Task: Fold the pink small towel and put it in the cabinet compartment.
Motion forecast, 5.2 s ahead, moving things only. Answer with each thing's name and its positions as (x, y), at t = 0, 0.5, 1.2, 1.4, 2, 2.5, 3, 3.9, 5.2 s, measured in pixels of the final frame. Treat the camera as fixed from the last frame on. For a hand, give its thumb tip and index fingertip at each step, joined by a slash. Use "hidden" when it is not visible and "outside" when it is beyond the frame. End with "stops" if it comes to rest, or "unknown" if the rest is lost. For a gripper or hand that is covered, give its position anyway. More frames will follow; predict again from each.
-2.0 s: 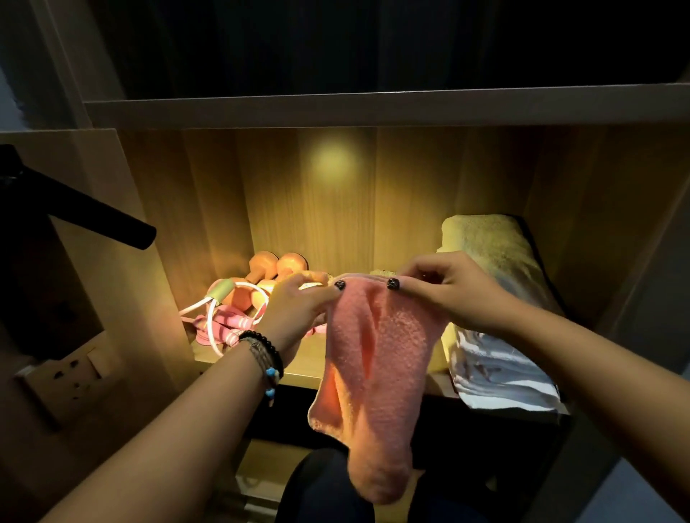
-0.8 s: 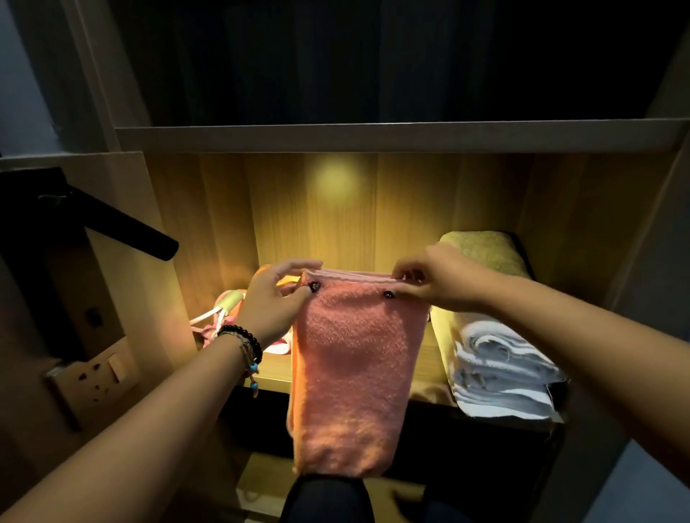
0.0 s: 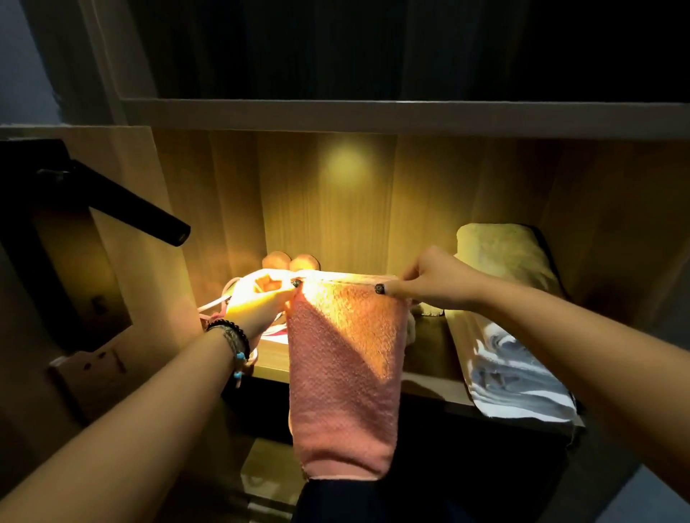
pink small towel: (345, 375) (350, 314) (344, 342) (354, 295) (350, 435) (350, 440) (348, 433) (336, 438) (324, 438)
left hand: (298, 285)/(300, 281) (288, 253)/(296, 252) (299, 260)/(300, 255) (294, 241)/(295, 228) (285, 507)/(286, 485) (300, 475)/(297, 479) (298, 486)/(319, 479) (309, 475)/(309, 465) (324, 495)/(322, 445)
right hand: (380, 288)/(400, 304) (373, 243)/(380, 229) (389, 282)/(393, 280) (389, 258)/(392, 245) outside/(383, 497) (395, 497)/(390, 498) (384, 517)/(361, 485) (374, 477)/(369, 492) (355, 500)/(355, 461)

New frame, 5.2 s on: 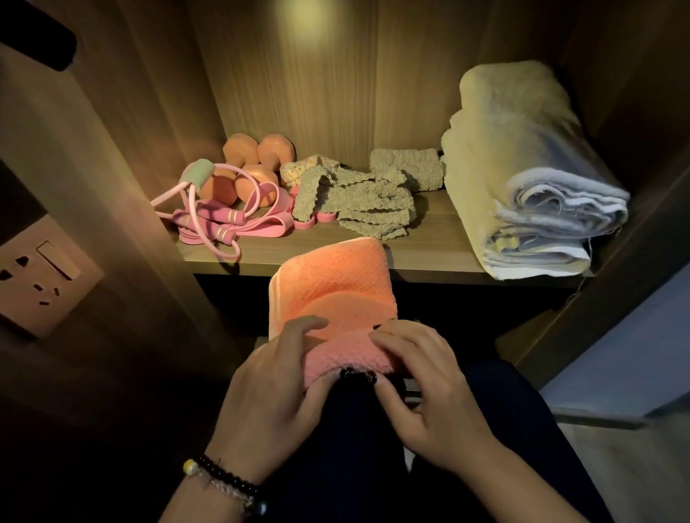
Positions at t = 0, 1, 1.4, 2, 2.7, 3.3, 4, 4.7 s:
pink small towel: (335, 318) (343, 331) (340, 323) (343, 340) (345, 355) (335, 337) (319, 353) (312, 330)
left hand: (344, 372)/(335, 325) (343, 379)/(321, 342) (337, 350)/(333, 319) (324, 358)/(319, 332) (314, 318)/(284, 359) (317, 336)/(316, 327) (288, 307)/(283, 345) (291, 313)/(296, 330)
right hand: (377, 372)/(371, 336) (369, 311)/(374, 302) (373, 357)/(357, 317) (381, 352)/(371, 320) (390, 309)/(399, 332) (348, 306)/(362, 327) (332, 301)/(354, 320) (321, 276)/(341, 306)

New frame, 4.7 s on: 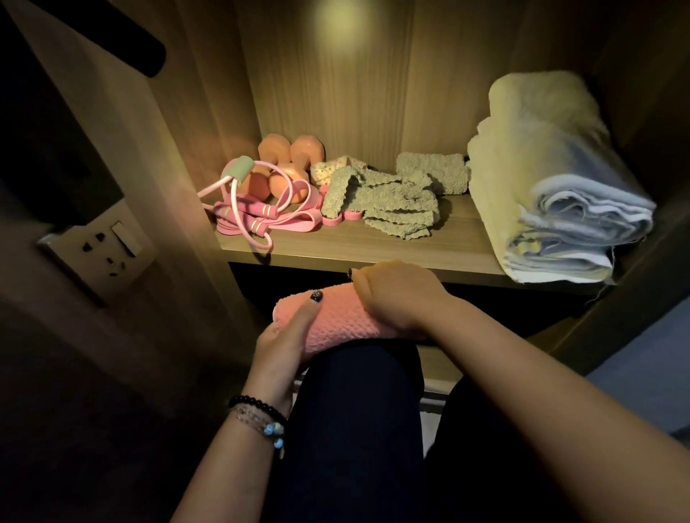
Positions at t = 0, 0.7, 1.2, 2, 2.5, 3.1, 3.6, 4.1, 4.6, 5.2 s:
pink small towel: (340, 316) (402, 274) (490, 170) (501, 123) (428, 136) (416, 164) (415, 165) (418, 155) (425, 158) (425, 158)
rolled grey towel: (433, 173) (433, 173) (433, 173) (431, 177) (434, 197) (430, 195) (432, 192) (426, 186) (421, 186) (428, 184)
left hand: (323, 298)/(324, 315) (382, 231)/(369, 211) (424, 162)/(420, 155) (437, 190)/(430, 158) (436, 216)/(427, 174) (422, 201)/(418, 171) (424, 207)/(416, 180) (421, 200)/(404, 162) (428, 202)/(403, 154) (417, 185)/(400, 156)
right hand: (350, 267)/(367, 296) (407, 287)/(401, 238) (480, 159)/(499, 159) (502, 118)/(507, 119) (430, 136)/(436, 125) (427, 165)/(426, 157) (431, 158)/(431, 165) (443, 163)/(429, 162) (446, 186)/(437, 178) (455, 187)/(444, 171)

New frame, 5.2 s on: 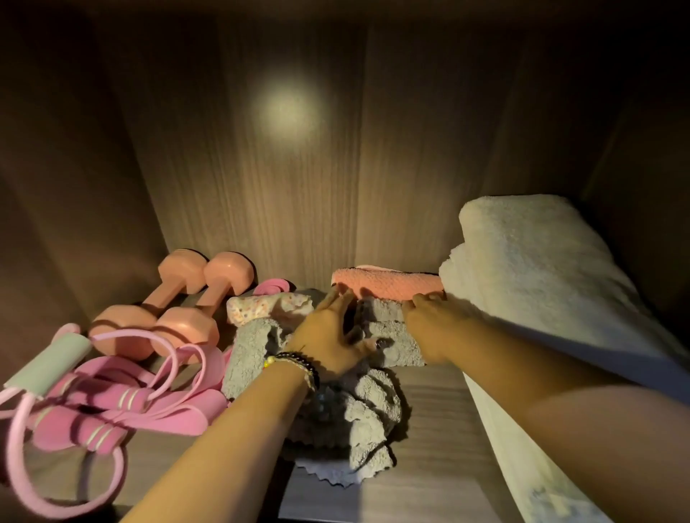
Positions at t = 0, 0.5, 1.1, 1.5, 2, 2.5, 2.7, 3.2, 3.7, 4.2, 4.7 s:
grey scalloped-edge towel: (334, 408) (317, 406) (344, 461) outside outside outside outside outside outside hidden hidden
rolled grey towel: (390, 332) (409, 342) stops
left hand: (375, 339)/(350, 289) (278, 373)/(280, 332) (280, 388)/(276, 398) (313, 477)/(315, 517) outside outside outside outside outside outside outside
right hand: (428, 338)/(411, 309) (335, 439)/(340, 407) (388, 449)/(405, 468) (440, 520)/(420, 484) outside outside outside outside outside outside outside

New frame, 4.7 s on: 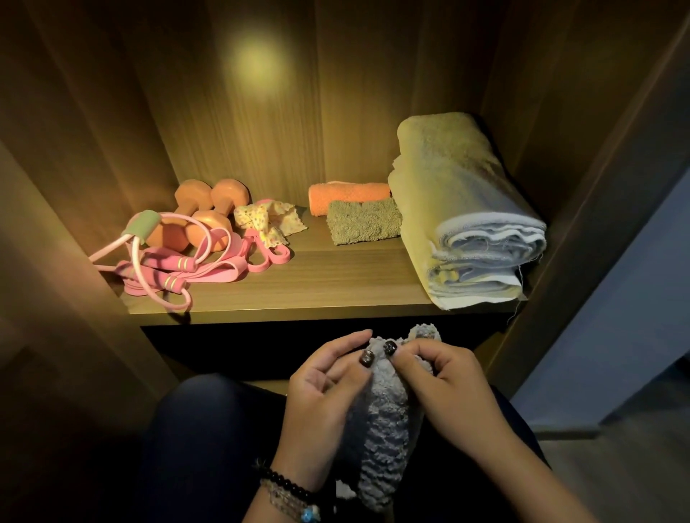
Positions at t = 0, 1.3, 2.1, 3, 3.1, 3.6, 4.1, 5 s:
grey scalloped-edge towel: (384, 415) (378, 315) (304, 154) (322, 238) (324, 279) (332, 325) (339, 337) (337, 333)
left hand: (372, 367)/(374, 335) (318, 270)/(339, 261) (247, 126)/(253, 120) (270, 265)/(276, 261) (280, 311)/(283, 308) (288, 386)/(294, 377) (304, 394)/(294, 403) (325, 380)/(326, 382)
right hand: (392, 350)/(388, 373) (412, 265)/(411, 248) (342, 132)/(349, 140) (365, 278)/(355, 266) (362, 326)/(353, 312) (375, 387)/(381, 394) (371, 389)/(377, 393) (360, 393)/(353, 384)

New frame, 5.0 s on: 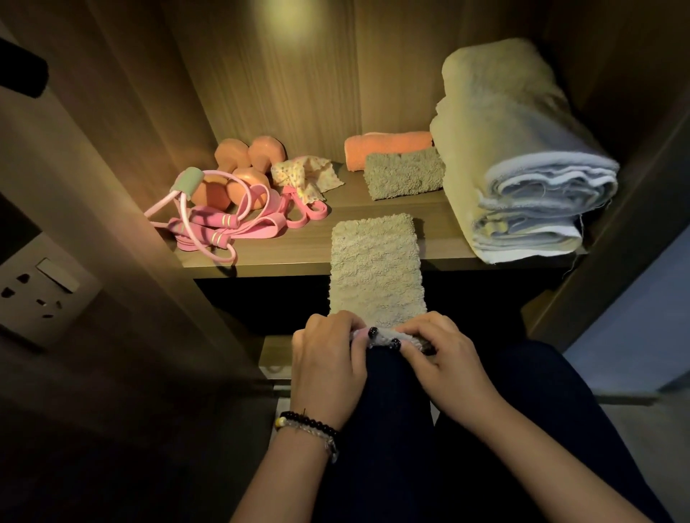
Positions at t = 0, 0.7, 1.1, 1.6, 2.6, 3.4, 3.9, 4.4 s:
grey scalloped-edge towel: (376, 284) (367, 295) (363, 296) (363, 296) (377, 319) (377, 327) (373, 337) (376, 329)
left hand: (365, 328)/(365, 330) (332, 314)/(336, 332) (340, 325)/(333, 318) (348, 375)/(363, 350) (347, 340)/(344, 350) (358, 363)/(369, 335) (346, 345)/(348, 348) (370, 358)/(366, 331)
right hand: (400, 342)/(393, 333) (390, 313)/(418, 343) (400, 318)/(401, 321) (400, 345)/(382, 334) (402, 340)/(400, 353) (406, 366)/(394, 334) (403, 353)/(392, 344) (399, 340)/(388, 333)

